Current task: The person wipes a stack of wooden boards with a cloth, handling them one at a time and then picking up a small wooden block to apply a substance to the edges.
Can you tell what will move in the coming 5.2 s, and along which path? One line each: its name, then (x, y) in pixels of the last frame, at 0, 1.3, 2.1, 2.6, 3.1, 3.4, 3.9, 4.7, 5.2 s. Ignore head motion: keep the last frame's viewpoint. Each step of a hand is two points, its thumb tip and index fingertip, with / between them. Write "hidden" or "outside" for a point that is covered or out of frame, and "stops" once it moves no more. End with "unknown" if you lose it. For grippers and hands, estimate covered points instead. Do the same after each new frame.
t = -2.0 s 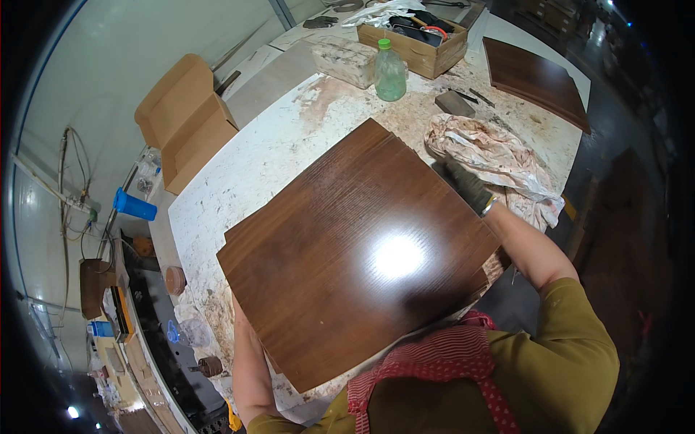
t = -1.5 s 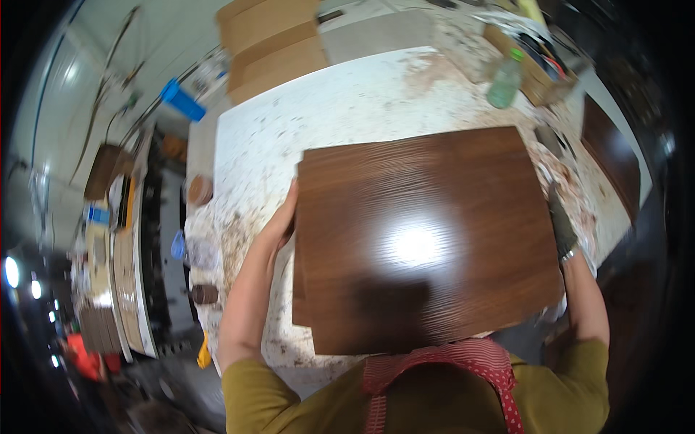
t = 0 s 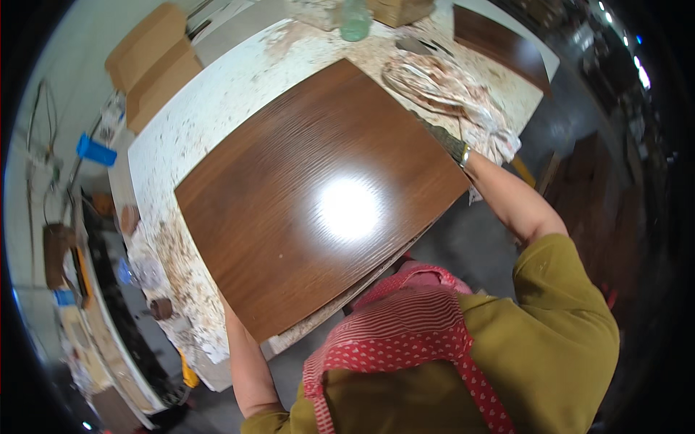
stack of brown wooden boards: (315, 197) (319, 198) (331, 198) (321, 193) (316, 192) (313, 187) (306, 188) (303, 186) (301, 184)
left hand: (220, 252)/(234, 241) (287, 323)/(268, 309) (267, 313)/(252, 302) (260, 301)/(241, 290) (246, 299)/(220, 287) (274, 303)/(248, 289) (282, 304)/(250, 290) (277, 298)/(253, 288) (280, 301)/(264, 289)
right hand: (414, 118)/(395, 126) (436, 214)/(441, 181) (441, 179)/(440, 144) (433, 154)/(433, 136) (434, 156)/(428, 136) (440, 159)/(434, 144) (436, 169)/(432, 148) (434, 171)/(434, 149) (435, 177)/(436, 155)

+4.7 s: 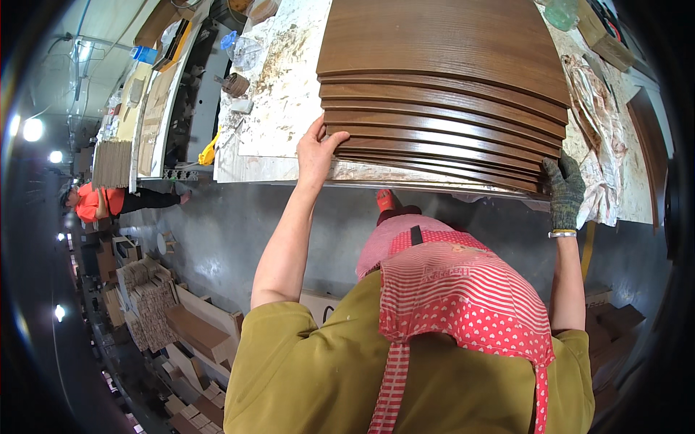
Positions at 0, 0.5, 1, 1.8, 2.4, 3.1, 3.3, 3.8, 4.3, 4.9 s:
stack of brown wooden boards: (443, 71) (442, 70) (447, 71) (440, 58) (453, 65) (448, 55) (452, 58) (455, 66) stops
left hand: (346, 135)/(332, 114) (345, 141)/(340, 124) (343, 147)/(331, 125) (349, 148)/(330, 126) (360, 165)/(340, 143) (343, 29)/(337, 38) (339, 40)/(341, 42) (332, 55)/(328, 56) (331, 55)/(324, 49) (340, 81)/(333, 71)
right hand: (546, 164)/(558, 152) (542, 173)/(555, 160) (531, 177)/(545, 162) (523, 180)/(548, 159) (542, 161)/(555, 149) (556, 74)/(561, 61) (558, 77)/(565, 67) (556, 73)/(561, 75) (560, 103)/(560, 95) (553, 122)/(557, 111)

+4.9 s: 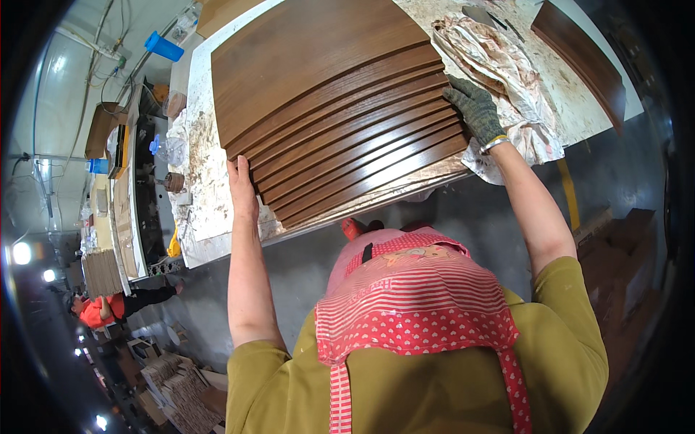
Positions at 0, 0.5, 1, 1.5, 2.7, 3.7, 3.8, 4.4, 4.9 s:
stack of brown wooden boards: (331, 95) (333, 87) (335, 87) (331, 87) (295, 71) stops
small gray sanding block: (182, 199) (182, 199) (182, 199) (182, 199) (182, 199) (186, 178) (180, 175) (167, 178) (170, 178)
thin metal putty blade: hidden hidden hidden hidden (163, 186) (176, 181) (177, 181) (164, 176) (174, 180)
left hand: (240, 157)/(236, 148) (273, 187)/(253, 177) (287, 197)/(261, 175) (286, 214)/(259, 191) (172, 223)/(174, 223) (175, 172)/(175, 172) (175, 172)/(176, 174) (159, 169)/(162, 174) (173, 173)/(171, 175)
right hand: (444, 94)/(448, 81) (454, 107)/(458, 93) (457, 105)/(464, 93) (455, 135)/(462, 111) (295, 132)/(278, 116) (193, 181)/(200, 171) (187, 177)/(195, 170) (179, 167)/(169, 166) (177, 174)/(182, 174)

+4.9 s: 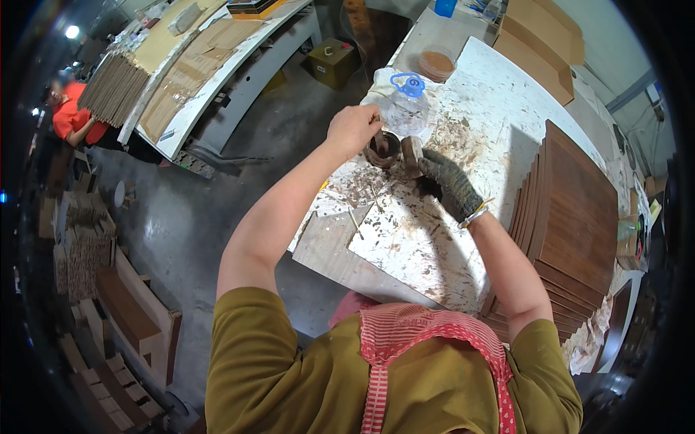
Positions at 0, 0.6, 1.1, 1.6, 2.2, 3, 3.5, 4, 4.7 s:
small gray sanding block: (412, 155) (405, 164) (399, 165) (395, 164) (384, 156) (398, 161) (397, 133) (439, 187) (547, 368)
thin metal putty blade: (378, 139) (369, 128) (370, 146) (373, 147) (377, 140) (374, 148) (375, 144) (377, 140) hidden
left hand: (381, 127)/(372, 122) (350, 118)/(349, 122) (349, 147)/(348, 152) (352, 149)/(350, 153) (364, 136)/(360, 138) (351, 147)/(351, 152) (363, 143)/(359, 147) (376, 141)/(368, 130) (554, 213)/(557, 201)
right hand: (421, 162)/(411, 159) (424, 167)/(405, 168) (413, 168)/(396, 167) (413, 164)/(396, 162) (388, 173)/(396, 151) (411, 165)/(394, 163) (398, 144)/(407, 130) (454, 190)/(436, 194) (542, 368)/(551, 365)

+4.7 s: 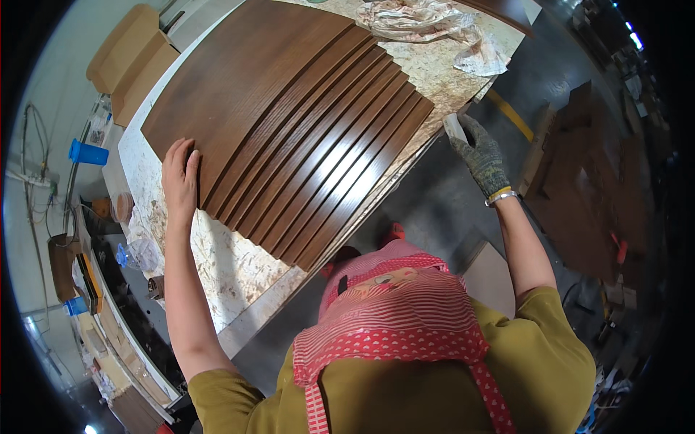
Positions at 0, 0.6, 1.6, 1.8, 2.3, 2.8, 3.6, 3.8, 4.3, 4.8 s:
small gray sanding block: (454, 129) (386, 180) (404, 135) (308, 250) (433, 93) (287, 264) (338, 174) (279, 278) (406, 76) (280, 250)
right hand: (453, 138)/(460, 116) (392, 192)/(394, 164) (406, 147)/(410, 121) (320, 257)/(312, 238) (435, 103)/(441, 81) (304, 262)/(298, 242) (346, 183)/(341, 167) (290, 284)/(282, 263) (407, 86)/(414, 67) (293, 261)/(276, 238)

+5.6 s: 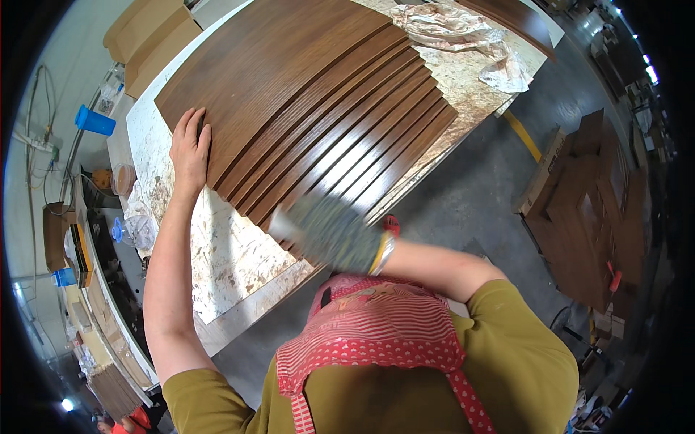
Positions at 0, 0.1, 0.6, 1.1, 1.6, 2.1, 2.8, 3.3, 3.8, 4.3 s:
small gray sanding block: (282, 224) (262, 275) (263, 253) (431, 60) (236, 265) (436, 62) (401, 66) (397, 67) (247, 237) (407, 46)
left hand: (207, 126)/(200, 111) (207, 127)/(201, 111) (216, 119)/(208, 103) (209, 127)/(203, 111) (211, 121)/(205, 105) (208, 128)/(196, 109) (203, 136)/(193, 116) (211, 130)/(201, 111) (220, 118)/(209, 100) (210, 130)/(205, 107)
right hand: (298, 232)/(291, 215) (280, 276)/(262, 257) (277, 264)/(265, 236) (432, 67)/(440, 48) (252, 273)/(241, 255) (436, 69)/(446, 52) (408, 79)/(409, 54) (399, 78)/(405, 54) (257, 251)/(250, 223) (408, 53)/(417, 35)

